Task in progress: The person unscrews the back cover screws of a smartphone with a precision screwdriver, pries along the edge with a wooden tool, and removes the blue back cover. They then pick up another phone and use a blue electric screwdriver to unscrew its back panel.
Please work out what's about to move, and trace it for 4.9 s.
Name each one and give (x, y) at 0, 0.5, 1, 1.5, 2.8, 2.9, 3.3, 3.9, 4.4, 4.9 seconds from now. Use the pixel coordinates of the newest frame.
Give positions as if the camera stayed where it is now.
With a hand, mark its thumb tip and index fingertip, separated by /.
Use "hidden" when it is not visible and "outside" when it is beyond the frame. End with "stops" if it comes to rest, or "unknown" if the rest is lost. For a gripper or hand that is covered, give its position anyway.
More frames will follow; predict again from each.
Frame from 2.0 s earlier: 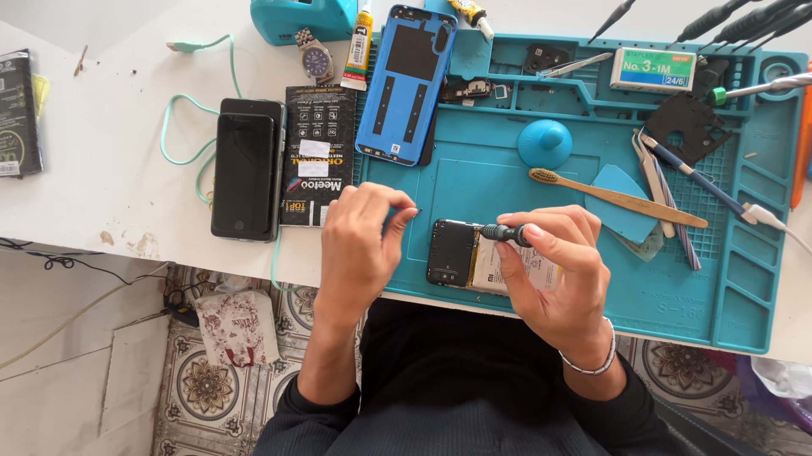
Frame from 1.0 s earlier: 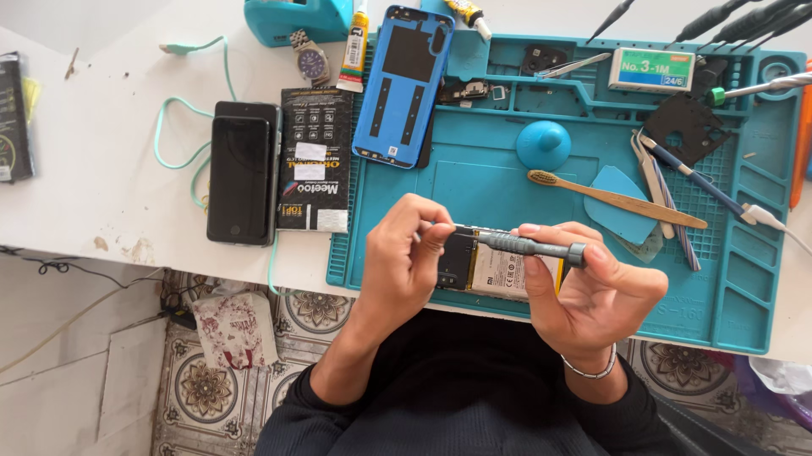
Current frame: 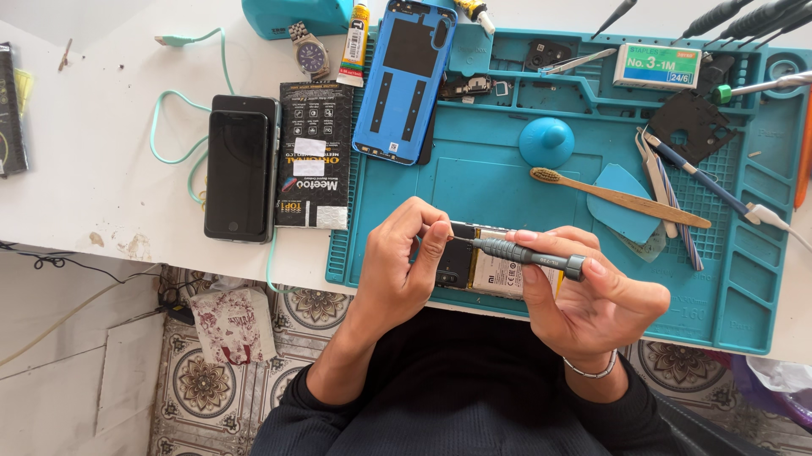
grey precision screwdriver: (520, 255) (521, 258) (511, 247) (500, 242) (477, 235) (477, 237) (469, 235) (466, 236) (470, 238) (481, 244)
left hand: (449, 220)/(442, 233) (447, 221)/(441, 237) (424, 225)/(421, 210) (477, 272)/(461, 244) (476, 267)/(462, 243) (476, 268)/(462, 245) (468, 266)/(458, 243) (416, 229)/(415, 215) (424, 227)/(420, 219) (429, 215)/(420, 213)
right hand: (532, 264)/(596, 256) (530, 267)/(594, 264) (518, 258)/(575, 250) (500, 248)/(539, 242) (474, 249)/(483, 233) (464, 246)/(474, 227) (467, 248)/(471, 245) (460, 250)/(470, 246) (447, 250)/(482, 236) (467, 243)/(500, 242)

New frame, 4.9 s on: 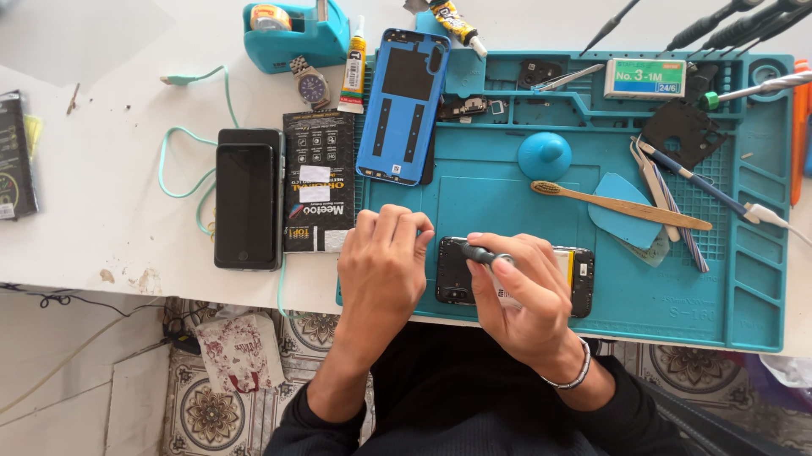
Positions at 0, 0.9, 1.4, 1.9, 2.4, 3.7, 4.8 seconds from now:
grey precision screwdriver: (486, 257) (495, 277) (499, 279) (501, 277) (499, 269) (470, 249) (455, 253)
left hand: (433, 231)/(423, 229) (435, 237)/(431, 249) (435, 238)/(432, 254) (437, 238)/(434, 252) (440, 238)/(440, 247) (408, 243)/(419, 218) (402, 222)/(393, 226)
right hand: (472, 257)/(506, 255) (480, 280)/(543, 290) (482, 279)/(546, 294) (485, 278)/(549, 284) (487, 275)/(550, 271) (464, 279)/(480, 257) (455, 282)/(460, 261)

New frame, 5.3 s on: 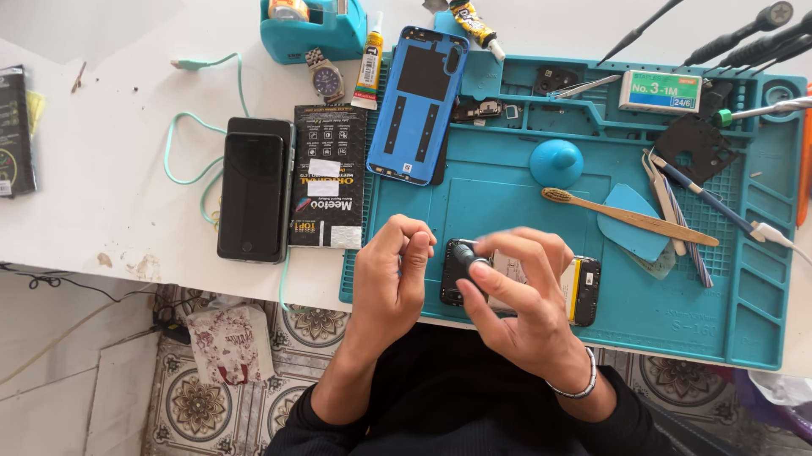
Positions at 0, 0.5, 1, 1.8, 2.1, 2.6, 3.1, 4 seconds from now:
grey precision screwdriver: (468, 258) (510, 278) (508, 278) (511, 278) (512, 277) (517, 277) (489, 313) (474, 325)
left hand: (425, 232)/(425, 241) (436, 232)/(440, 246) (440, 234)/(442, 250) (443, 235)/(440, 250) (443, 236)/(441, 250) (455, 247)/(456, 256) (436, 241)/(459, 224) (432, 235)/(452, 223)
right hand: (462, 281)/(478, 263) (515, 287)/(578, 298) (512, 287)/(574, 294) (513, 287)/(575, 294) (513, 286)/(577, 295) (517, 284)/(580, 283) (481, 316)/(500, 309) (477, 323)/(472, 329)

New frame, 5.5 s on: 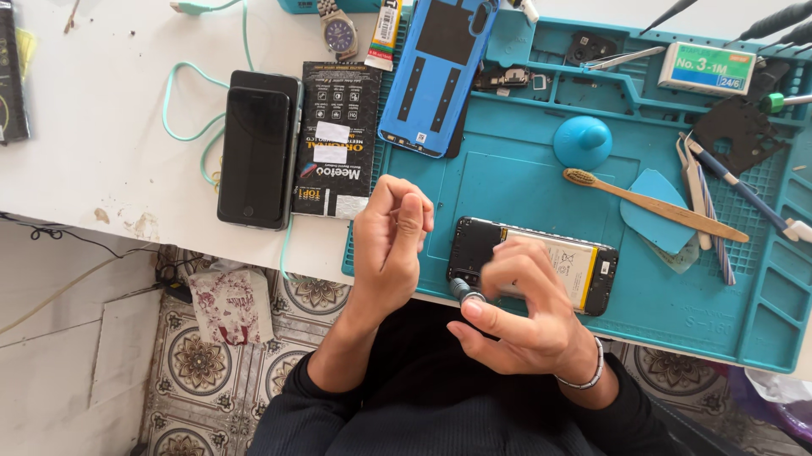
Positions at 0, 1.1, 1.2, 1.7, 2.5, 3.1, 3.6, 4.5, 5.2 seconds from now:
grey precision screwdriver: (466, 294) (594, 345) (548, 330) (505, 297) (530, 271) (524, 271) (528, 268) (518, 303) (502, 304)
left hand: (415, 196)/(422, 211) (428, 203)/(436, 226) (431, 205)/(439, 226) (440, 208)/(444, 229) (443, 212)/(446, 236) (449, 214)/(451, 240) (455, 218)/(453, 240) (427, 230)/(438, 260) (432, 227)/(441, 256)
right hand: (451, 318)/(460, 301) (530, 316)/(530, 325) (520, 338)/(499, 318) (491, 314)/(463, 287) (560, 284)/(615, 280) (548, 284)/(605, 280) (550, 286)/(608, 282) (501, 309)/(558, 293) (485, 315)/(517, 307)

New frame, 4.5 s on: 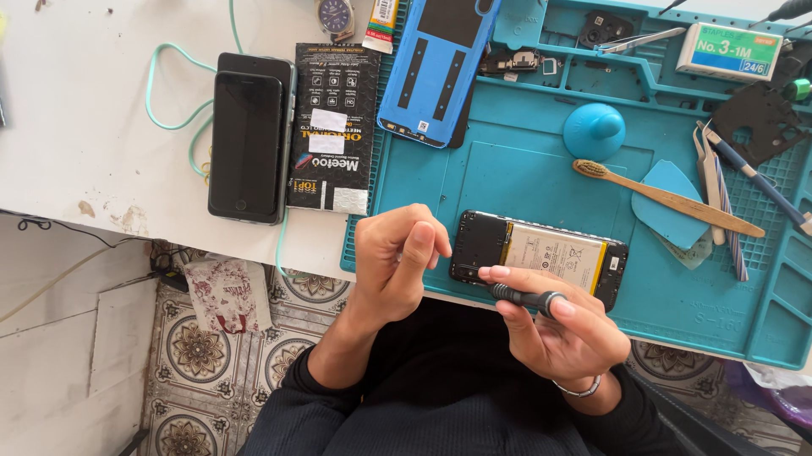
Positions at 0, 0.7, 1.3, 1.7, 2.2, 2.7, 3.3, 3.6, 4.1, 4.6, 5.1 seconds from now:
grey precision screwdriver: (523, 298) (506, 299) (472, 308) (471, 307) (499, 334) (570, 335) (553, 280) (568, 268) (552, 261) (538, 255) (535, 254)
left hand: (428, 222)/(440, 252) (434, 220)/(443, 248) (443, 206)/(440, 188) (443, 200)/(430, 201) (431, 201)/(418, 199) (432, 186)/(423, 195) (451, 178)/(436, 190) (469, 187)/(442, 194) (450, 180)/(443, 197) (464, 203)/(455, 219) (463, 200)/(452, 219)
right hand: (505, 303)/(565, 288) (488, 309)/(522, 303) (464, 321)/(468, 333) (469, 317)/(474, 326) (448, 305)/(441, 296) (623, 329)/(519, 308) (535, 292)/(541, 259) (555, 270)/(587, 243) (539, 270)/(588, 262) (526, 263)/(571, 259) (522, 260)/(568, 257)

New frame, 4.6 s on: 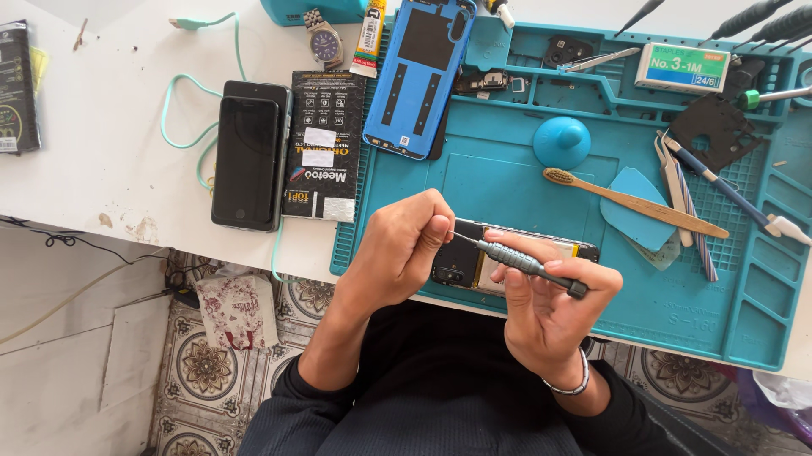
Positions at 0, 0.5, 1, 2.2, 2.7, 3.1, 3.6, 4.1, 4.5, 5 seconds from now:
grey precision screwdriver: (523, 262) (520, 261) (545, 278) (523, 295) (504, 309) (500, 313) (502, 307) (500, 307) (493, 320) (497, 311)
left hand: (450, 212)/(443, 229) (449, 210)/(441, 229) (477, 258)/(456, 249) (460, 242)/(491, 204) (448, 214)/(451, 193) (446, 216)/(447, 208) (445, 200)/(427, 203) (424, 215)/(430, 220) (414, 219)/(422, 230) (420, 219)/(428, 231)
right hand: (511, 270)/(554, 265) (509, 268)/(551, 263) (527, 278)/(602, 270) (503, 294)/(558, 297) (496, 310)/(527, 315) (490, 307)/(523, 314) (482, 319)/(524, 312) (473, 304)/(516, 305) (479, 305)/(506, 318) (483, 298)/(511, 307)

